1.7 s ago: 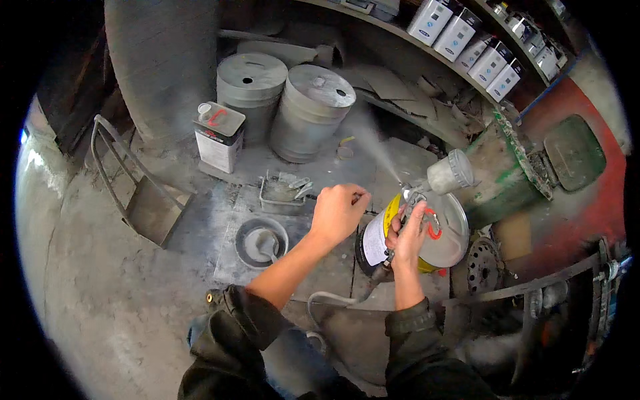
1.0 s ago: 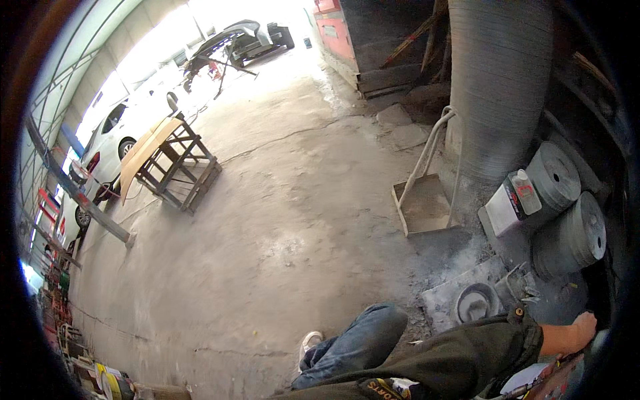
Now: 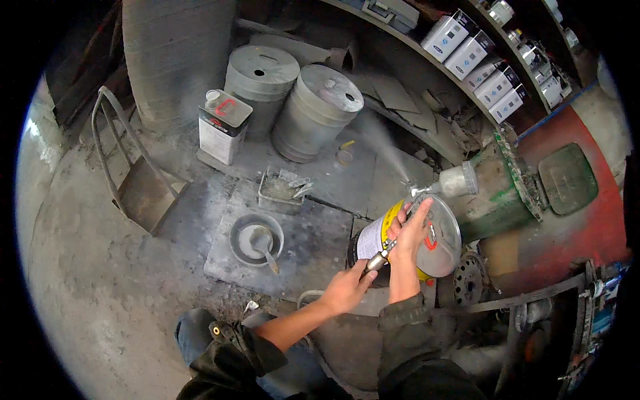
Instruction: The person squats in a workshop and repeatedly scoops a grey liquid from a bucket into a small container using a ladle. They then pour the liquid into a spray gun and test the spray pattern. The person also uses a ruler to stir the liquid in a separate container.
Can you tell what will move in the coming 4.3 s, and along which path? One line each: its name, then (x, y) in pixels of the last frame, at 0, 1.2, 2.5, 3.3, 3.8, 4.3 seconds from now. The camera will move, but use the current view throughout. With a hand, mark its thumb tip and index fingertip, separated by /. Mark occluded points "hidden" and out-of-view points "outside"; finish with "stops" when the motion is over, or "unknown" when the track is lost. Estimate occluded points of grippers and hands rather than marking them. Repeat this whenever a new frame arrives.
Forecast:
spray gun with paint cup: (418, 197) (409, 198) (321, 229) (301, 260) (271, 306) (261, 319)
round paint cup lid: (470, 178) (456, 176) hidden (307, 228) hidden hidden
air hose with metal coupler: (370, 267) (357, 268) (147, 333) hidden hidden hidden
left hand: (374, 274)/(367, 268) (376, 271)/(369, 247) (139, 308)/(137, 309) (179, 274)/(179, 270) (257, 319)/(252, 296) (249, 321)/(238, 302)
right hand: (431, 200)/(406, 205) (422, 196)/(403, 196) (327, 234)/(328, 246) (306, 271)/(306, 280) (278, 310)/(277, 299) (265, 323)/(263, 314)

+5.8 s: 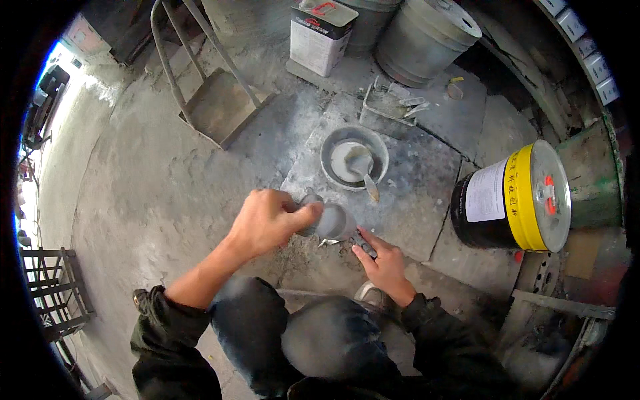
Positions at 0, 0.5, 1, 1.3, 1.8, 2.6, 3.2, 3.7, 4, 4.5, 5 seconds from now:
spray gun with paint cup: (352, 236) (411, 188) (453, 118) (454, 97) (435, 129) (352, 183) (284, 225) (243, 244) (242, 246) (237, 241) (229, 241)
round paint cup lid: (311, 212) (275, 208) (275, 208) (279, 197) (294, 182) stops
wooden-handled paint brush: (365, 173) (365, 173) (365, 173) (365, 173) (365, 173) (365, 173) (365, 173) (371, 172) (366, 160) (353, 170) (368, 166)
left hand: (313, 209)/(289, 229) (277, 227)/(271, 197) (276, 228)/(267, 196) (278, 216)/(269, 187) (292, 199)/(286, 171) (339, 233)/(337, 199) (270, 245)/(279, 233) (239, 271)/(241, 256) (241, 273)/(241, 257) (240, 268)/(241, 251) (231, 269)/(230, 257)
right hand: (355, 250)/(361, 229) (416, 203)/(412, 197) (452, 134)/(464, 120) (461, 122)/(468, 95) (440, 149)/(449, 137) (339, 213)/(352, 194) (448, 219)/(452, 204) (377, 176)/(381, 171) (374, 164)/(380, 163) (363, 170)/(368, 170) (386, 168)/(395, 170)

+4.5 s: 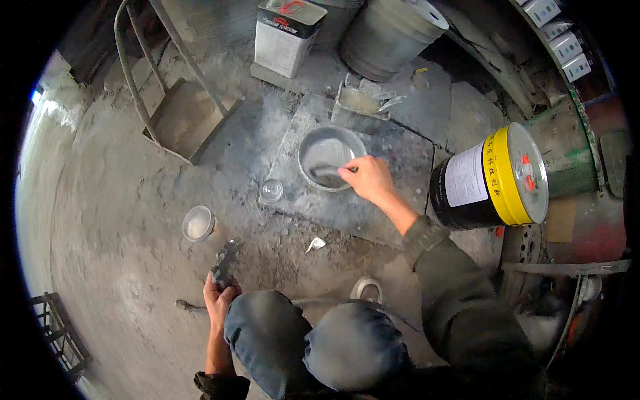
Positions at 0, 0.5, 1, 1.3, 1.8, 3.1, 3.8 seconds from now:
spray gun with paint cup: (223, 262) (215, 263) (218, 274) (216, 274) (218, 285) (267, 240) (301, 256)
round grey basin: (331, 158) (331, 158) (331, 155) (370, 111) (392, 68) (323, 150) (323, 150)
wooden-handled paint brush: (333, 171) (344, 165) (343, 159) (386, 117) (406, 67) (340, 155) (340, 155)
left hand: (231, 290)/(229, 272) (222, 293)/(219, 280) (226, 302)/(223, 285) (225, 302)/(222, 289) (226, 310)/(222, 296) (262, 257)/(261, 261) (291, 274)/(286, 268)
right hand: (343, 170)/(347, 170) (363, 165)/(371, 166) (359, 159)/(359, 163) (403, 111)/(404, 117) (413, 66)/(427, 61) (420, 151)/(416, 145) (531, 157)/(528, 164)

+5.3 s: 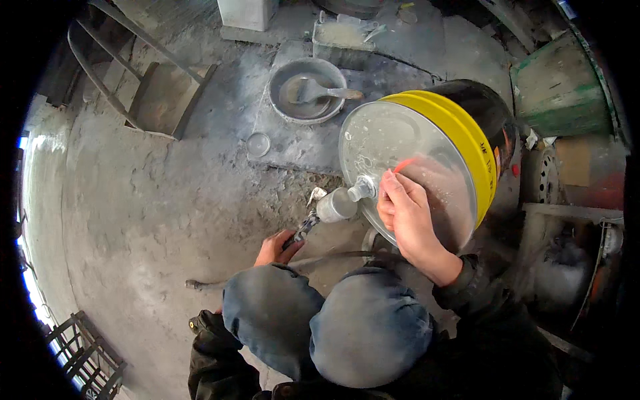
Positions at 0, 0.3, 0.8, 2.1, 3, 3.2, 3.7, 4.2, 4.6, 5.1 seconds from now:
spray gun with paint cup: (308, 223) (304, 226) (303, 228) (316, 214) (249, 244) (245, 250) (248, 245) (266, 221) (273, 222) (282, 224)
round paint cup lid: (258, 145) (258, 145) (258, 145) (258, 145) (258, 145) (258, 145) (253, 151) (270, 189) (290, 193) (293, 199)
black and yellow metal drum: (430, 160) (425, 164) (421, 164) (455, 157) (471, 121) stops
left hand: (300, 244)/(295, 238) (298, 245)/(291, 241) (296, 246)/(291, 240) (309, 231)/(304, 226) (255, 256)/(256, 260) (253, 257)/(253, 262) (256, 255)/(256, 258) (269, 239)/(265, 244) (275, 240)/(270, 242) (282, 239)/(274, 243)
right hand: (388, 173)/(386, 197) (369, 183)/(367, 202) (362, 183)/(360, 202) (462, 135)/(461, 158) (517, 82)/(517, 71) (305, 154)/(296, 131) (262, 163)/(251, 132) (287, 200)/(255, 175) (308, 207)/(278, 182) (296, 204)/(282, 170)

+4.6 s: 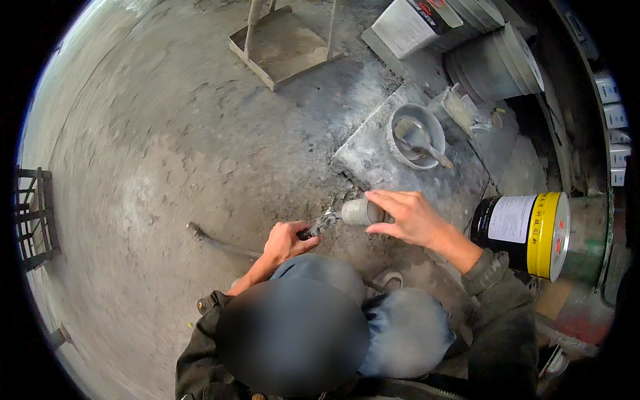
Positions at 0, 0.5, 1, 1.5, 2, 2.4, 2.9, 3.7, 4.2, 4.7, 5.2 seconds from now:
spray gun with paint cup: (324, 222) (329, 228) (329, 227) (330, 230) (330, 193) (427, 164) (473, 181) (569, 66) (581, 125) (581, 199) (571, 197)
round paint cup lid: (375, 210) (380, 216) (379, 217) (379, 219) (365, 158) (474, 143) (527, 126) hidden (623, 147) (609, 216) (601, 207)
air hose with metal coupler: (198, 231) (198, 231) (198, 231) (198, 231) (198, 231) (198, 231) (200, 229) (519, 140) (551, 207) (538, 239) (524, 236)
left hand: (319, 238)/(307, 237) (323, 241)/(309, 240) (322, 243)/(313, 238) (322, 247)/(315, 235) (323, 217)/(320, 203) (309, 207)/(315, 185) (213, 223)/(202, 230) (490, 150)/(477, 148) (529, 196)/(521, 220) (534, 229)/(522, 252) (514, 244)/(504, 236)
right hand: (380, 229)/(371, 195) (380, 222)/(383, 188) (380, 229)/(386, 196) (372, 235)/(380, 208) (358, 212)/(365, 190) (415, 175)/(403, 178) (465, 190)/(467, 201) (565, 67)/(549, 43) (577, 134)/(564, 105) (584, 207)/(570, 196) (576, 199)/(557, 198)

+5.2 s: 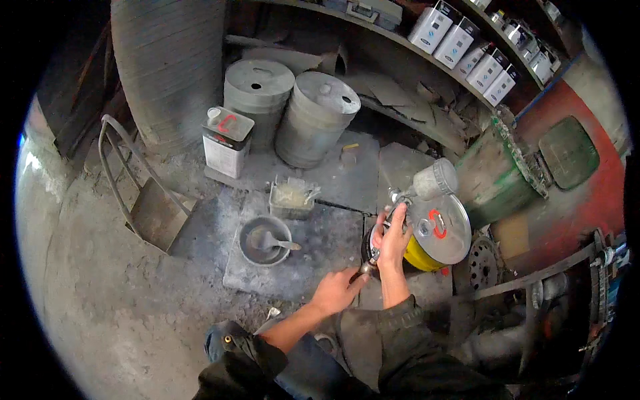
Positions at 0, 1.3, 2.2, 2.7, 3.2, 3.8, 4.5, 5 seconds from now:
spray gun with paint cup: (400, 202) (389, 198) (399, 201) (398, 202) (398, 205) (401, 205) (399, 196) (344, 190)
round paint cup lid: (446, 176) (429, 163) (436, 171) (439, 171) (442, 176) (446, 175) hidden hidden
air hose with metal coupler: (364, 271) (368, 268) (370, 267) (370, 266) (367, 268) (370, 270) (345, 273) hidden
left hand: (366, 278)/(359, 274) (376, 192)/(372, 189) (369, 278)/(362, 273) (368, 276)/(362, 271) (367, 276)/(361, 269) (371, 278)/(364, 271) (364, 262)/(360, 264) (264, 264)/(268, 263)
right hand: (403, 202)/(387, 214) (391, 199)/(374, 199) (398, 201)/(388, 213) (400, 201)/(390, 210) (405, 201)/(392, 212) (407, 203)/(393, 215) (405, 198)/(386, 185) (361, 192)/(345, 181)

